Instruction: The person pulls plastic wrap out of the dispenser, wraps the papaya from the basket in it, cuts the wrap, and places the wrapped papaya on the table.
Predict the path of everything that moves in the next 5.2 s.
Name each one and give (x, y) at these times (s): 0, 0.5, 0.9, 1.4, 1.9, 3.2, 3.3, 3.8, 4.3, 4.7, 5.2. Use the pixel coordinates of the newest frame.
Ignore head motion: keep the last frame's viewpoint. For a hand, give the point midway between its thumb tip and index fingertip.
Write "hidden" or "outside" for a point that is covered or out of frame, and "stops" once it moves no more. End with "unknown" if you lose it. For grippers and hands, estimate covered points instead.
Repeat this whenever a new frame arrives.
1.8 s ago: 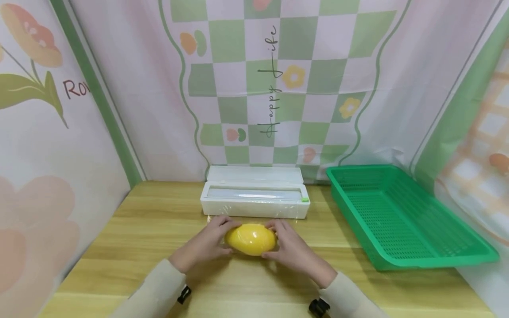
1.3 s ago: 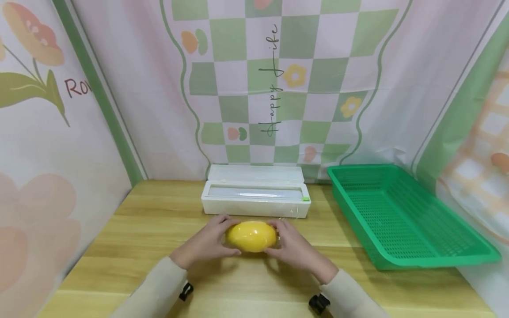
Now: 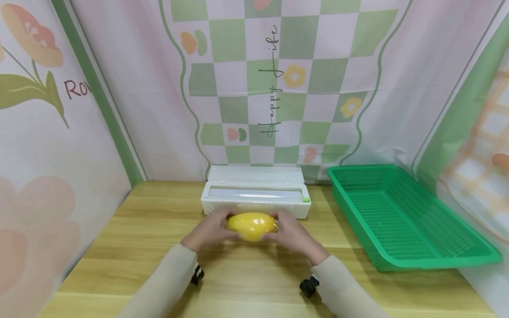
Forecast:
left hand: (252, 227) (253, 222) (252, 220) (252, 220) (250, 216) (275, 210) (280, 209) (305, 201) (312, 198) stops
right hand: (275, 228) (273, 221) (276, 218) (275, 219) (275, 218) (310, 195) stops

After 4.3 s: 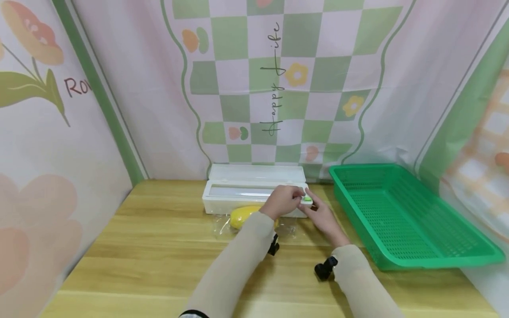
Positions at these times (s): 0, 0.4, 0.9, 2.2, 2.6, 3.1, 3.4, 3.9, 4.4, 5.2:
small green slide cutter: (308, 199) (308, 199) hidden (293, 199) (285, 198) (275, 198) (268, 197) (263, 198) (257, 198) (243, 197)
left hand: (313, 197) (317, 198) (317, 198) (303, 199) (296, 199) (286, 199) (280, 199) (274, 198) (267, 198) (254, 198)

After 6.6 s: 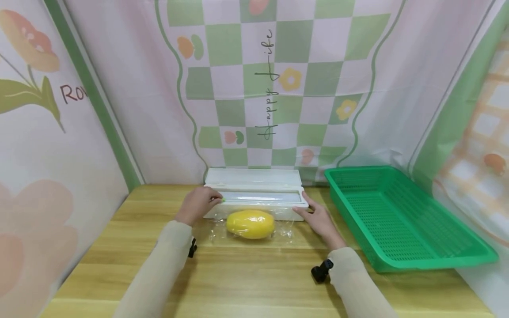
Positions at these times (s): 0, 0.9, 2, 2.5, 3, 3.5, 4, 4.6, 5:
small green slide cutter: (223, 200) (213, 200) (205, 199) stops
left hand: (233, 201) (222, 201) (213, 200) (214, 199) (230, 199) (256, 225) stops
right hand: (310, 197) (310, 197) (309, 197) (311, 197) (305, 197) (272, 223) (272, 221) stops

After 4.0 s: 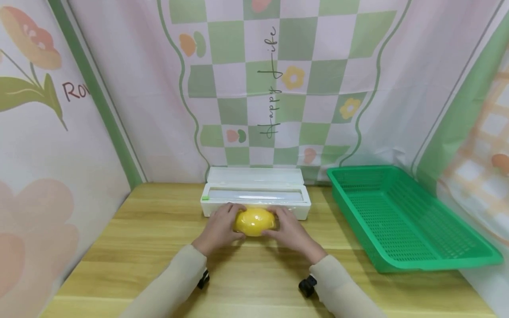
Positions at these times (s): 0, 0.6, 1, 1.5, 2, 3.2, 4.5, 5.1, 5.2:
yellow papaya: (254, 222) (256, 222) (255, 222) (255, 223) (255, 224) (256, 233) (259, 242) stops
clear plastic wrap sheet: (254, 221) (256, 221) (255, 221) (255, 223) (256, 225) (256, 233) (261, 243) (266, 248) (265, 248)
left hand: (256, 224) (260, 224) (260, 223) (261, 221) (261, 220) (260, 233) (260, 227) (264, 235) (264, 235)
right hand: (274, 220) (277, 217) (274, 218) (275, 218) (279, 219) (276, 233) stops

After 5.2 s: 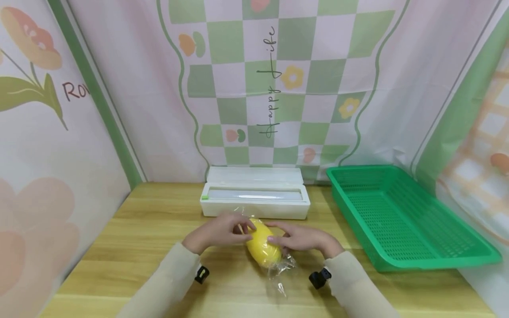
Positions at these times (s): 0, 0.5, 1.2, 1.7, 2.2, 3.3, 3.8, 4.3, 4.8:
left hand: (264, 234) (262, 233) (278, 268) (277, 253) (272, 249) (268, 250) (270, 251) (270, 245) (267, 245)

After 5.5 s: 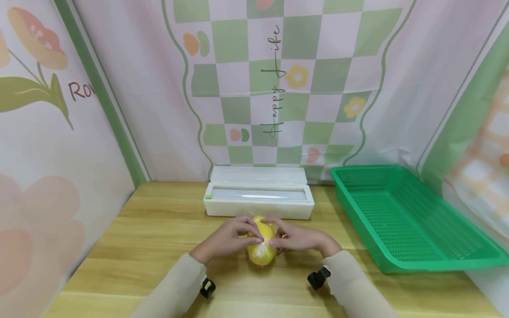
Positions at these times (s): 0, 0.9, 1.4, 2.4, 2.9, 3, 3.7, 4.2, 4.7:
left hand: (272, 241) (271, 249) (272, 249) (262, 224) (268, 223) (267, 226) (274, 225) (273, 222) (276, 218)

